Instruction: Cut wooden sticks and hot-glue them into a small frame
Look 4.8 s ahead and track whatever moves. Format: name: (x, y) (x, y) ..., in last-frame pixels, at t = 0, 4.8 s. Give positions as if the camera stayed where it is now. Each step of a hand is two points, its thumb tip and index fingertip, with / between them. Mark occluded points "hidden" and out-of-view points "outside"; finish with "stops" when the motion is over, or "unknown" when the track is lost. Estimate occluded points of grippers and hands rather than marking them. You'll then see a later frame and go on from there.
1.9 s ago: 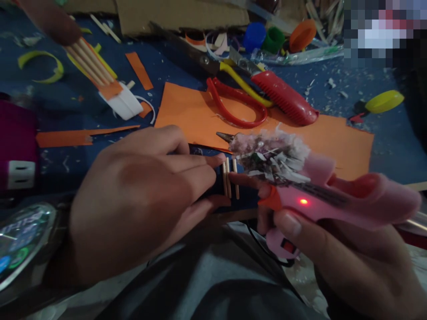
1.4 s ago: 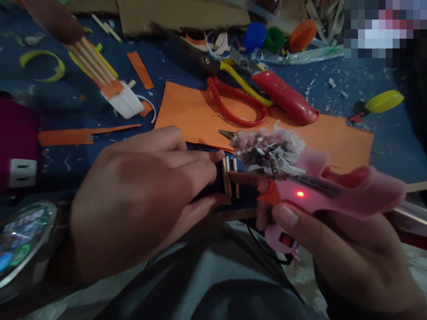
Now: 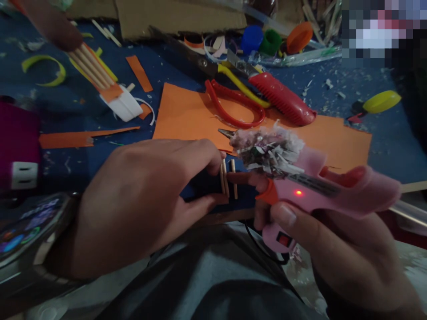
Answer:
pink hot glue gun: (312, 183) (305, 192)
left hand: (213, 184)/(212, 174) (213, 183)/(196, 207)
right hand: (260, 221)/(251, 191) (257, 229)/(261, 231)

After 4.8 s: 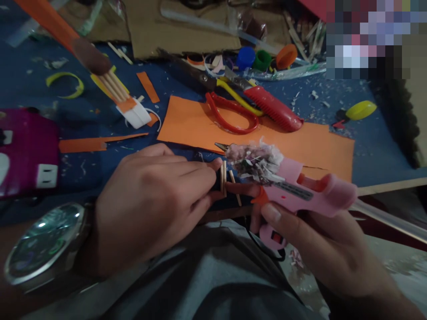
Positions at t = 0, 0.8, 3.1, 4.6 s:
pink hot glue gun: (291, 188) (338, 188) hidden hidden
short wooden stick: (222, 177) (222, 177) (208, 132) (210, 138)
left hand: (213, 182)/(197, 204) (215, 185)/(201, 192) (215, 160)/(181, 128) (220, 153)/(199, 128)
right hand: (250, 221)/(254, 224) (281, 217)/(273, 215) (386, 104)/(377, 94) (221, 126)/(218, 134)

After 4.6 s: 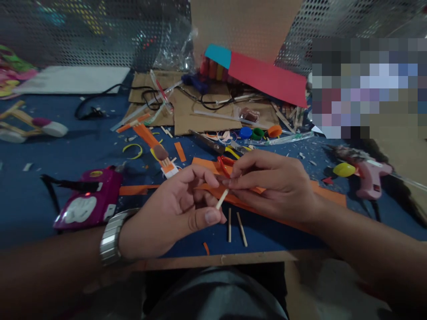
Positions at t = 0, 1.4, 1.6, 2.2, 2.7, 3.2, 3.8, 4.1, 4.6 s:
short wooden stick: (222, 198) (223, 201) (224, 204) (219, 193) (213, 176) (208, 170) (223, 204) stops
left hand: (227, 214)/(216, 191) (236, 229)/(214, 203) (236, 231)/(213, 207) (229, 213)/(209, 200) (221, 193)/(201, 185) (208, 180)/(198, 178) (231, 221)/(216, 193) (235, 229)/(217, 202) (233, 222)/(226, 195)
right hand: (230, 188)/(227, 193) (230, 187)/(232, 191) (231, 193)/(234, 195) (230, 200)/(237, 199) (238, 200)/(246, 199) (242, 181)/(247, 183) (225, 205)/(220, 198) (227, 210)/(222, 207) (226, 207)/(222, 204)

